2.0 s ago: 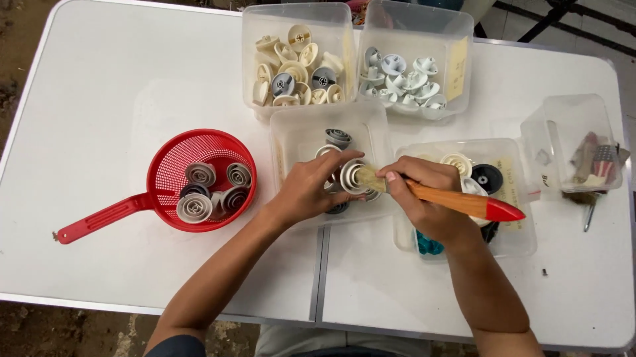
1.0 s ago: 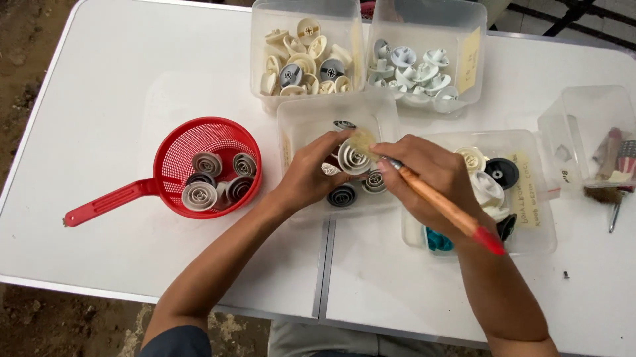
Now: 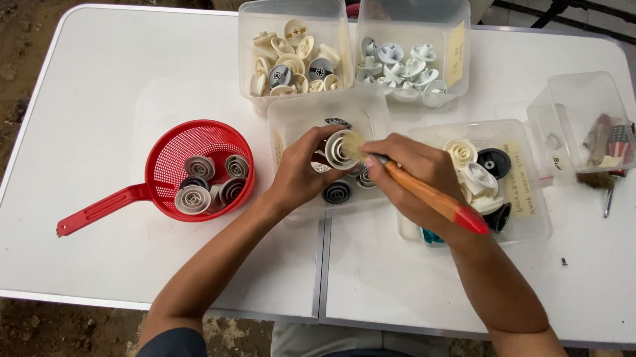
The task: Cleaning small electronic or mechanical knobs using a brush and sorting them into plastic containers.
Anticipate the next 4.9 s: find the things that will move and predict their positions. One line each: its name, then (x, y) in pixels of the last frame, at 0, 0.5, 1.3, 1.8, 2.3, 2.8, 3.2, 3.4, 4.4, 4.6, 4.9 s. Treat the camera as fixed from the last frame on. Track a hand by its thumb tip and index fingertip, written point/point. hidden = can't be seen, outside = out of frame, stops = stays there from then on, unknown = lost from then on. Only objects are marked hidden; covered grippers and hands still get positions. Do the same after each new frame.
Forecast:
paintbrush with orange, red-tipped handle: (417, 188) (403, 199) (420, 201) (416, 196) (406, 198) (415, 197) (414, 196) (421, 195) (418, 188) (409, 196) (429, 200)
right hand: (369, 154)/(365, 156) (362, 169)/(359, 170) (366, 165)/(357, 162) (368, 163)/(362, 158) (368, 164)/(361, 162) (370, 169)/(366, 172) (370, 159)/(366, 161) (370, 167)/(361, 168) (372, 164)/(369, 167) (364, 164)/(358, 162) (370, 169)/(364, 168)

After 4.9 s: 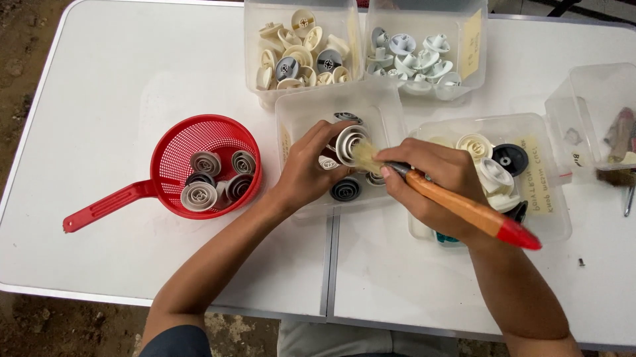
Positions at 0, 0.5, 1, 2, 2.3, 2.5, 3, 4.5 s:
paintbrush with orange, red-tipped handle: (444, 198) (426, 205) (435, 186) (444, 199) (426, 204) (435, 193) (431, 191) (442, 192)
right hand: (382, 166)/(375, 164) (371, 171)/(362, 165) (390, 147)/(384, 146) (386, 161)/(379, 164) (373, 171)/(370, 176) (373, 159)/(363, 161) (384, 158)/(380, 163) (380, 165)/(372, 170)

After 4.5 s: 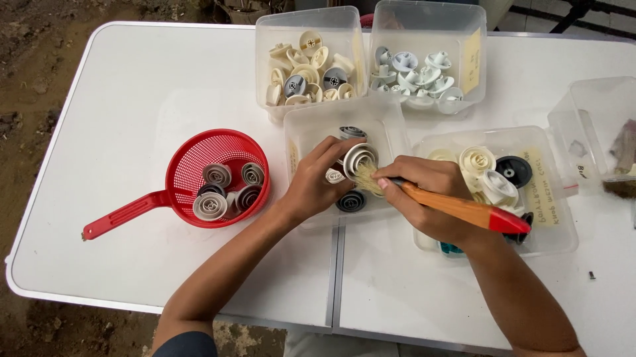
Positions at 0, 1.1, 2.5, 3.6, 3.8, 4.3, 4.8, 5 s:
paintbrush with orange, red-tipped handle: (441, 202) (432, 187) (428, 195) (442, 210) (418, 205) (427, 203) (430, 204) (439, 201)
white round knob with concentric rings: (361, 162) (358, 155) (356, 147) (357, 155) stops
left hand: (362, 177)/(364, 138) (358, 173)/(360, 133) (358, 164)/(357, 123) (359, 171)/(361, 131) (363, 177)/(365, 137) (363, 177)/(365, 134) (363, 173)/(362, 128) (363, 174)/(362, 128)

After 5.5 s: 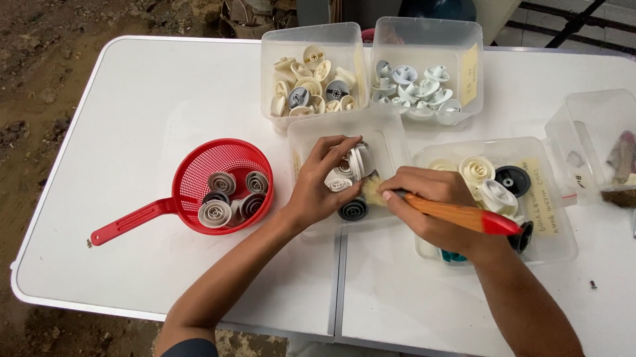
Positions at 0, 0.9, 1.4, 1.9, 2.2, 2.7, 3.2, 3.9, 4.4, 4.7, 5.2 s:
paintbrush with orange, red-tipped handle: (440, 210) (433, 205) (429, 212) (434, 205) (436, 211) (425, 217) (423, 215) (446, 216) (447, 180) (456, 184) (455, 182)
white round knob with concentric rings: (359, 162) (360, 160) (363, 164) (362, 163) (362, 168) (357, 170) (356, 164) (362, 165) (360, 165) (373, 161) (373, 161)
left hand: (363, 180)/(360, 136) (362, 180)/(357, 135) (364, 185)/(362, 140) (363, 182)/(361, 138) (366, 187)/(367, 142) (364, 187)/(364, 143) (355, 183)/(359, 140) (355, 184)/(363, 142) (359, 179)/(362, 138) (350, 175)/(351, 127) unknown
right hand: (387, 187)/(382, 194) (390, 186)/(385, 195) (390, 189)/(391, 199) (388, 182)/(385, 191) (384, 182)/(377, 181) (378, 186)/(372, 182) (380, 184)/(374, 186) (382, 190)/(374, 191) (407, 151)/(404, 145) (409, 153)/(407, 146) (406, 155)/(401, 146)

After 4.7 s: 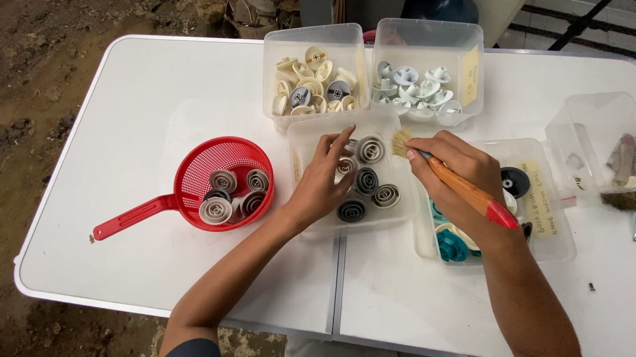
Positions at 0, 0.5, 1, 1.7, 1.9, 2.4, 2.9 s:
paintbrush with orange, red-tipped handle: (455, 183) (454, 181) (445, 189) (421, 200) (423, 203) stops
red plastic strainer: (224, 184) (224, 184) (224, 184) (224, 184) (224, 184) (238, 198) (232, 186)
bunch of gray and black knobs: (247, 190) (247, 190) (247, 190) (247, 190) (247, 190) (262, 207) (250, 179)
right hand: (409, 152)/(407, 145) (406, 154)/(401, 145) (400, 165)/(395, 161) (376, 179)/(374, 177) (377, 181)/(376, 179) stops

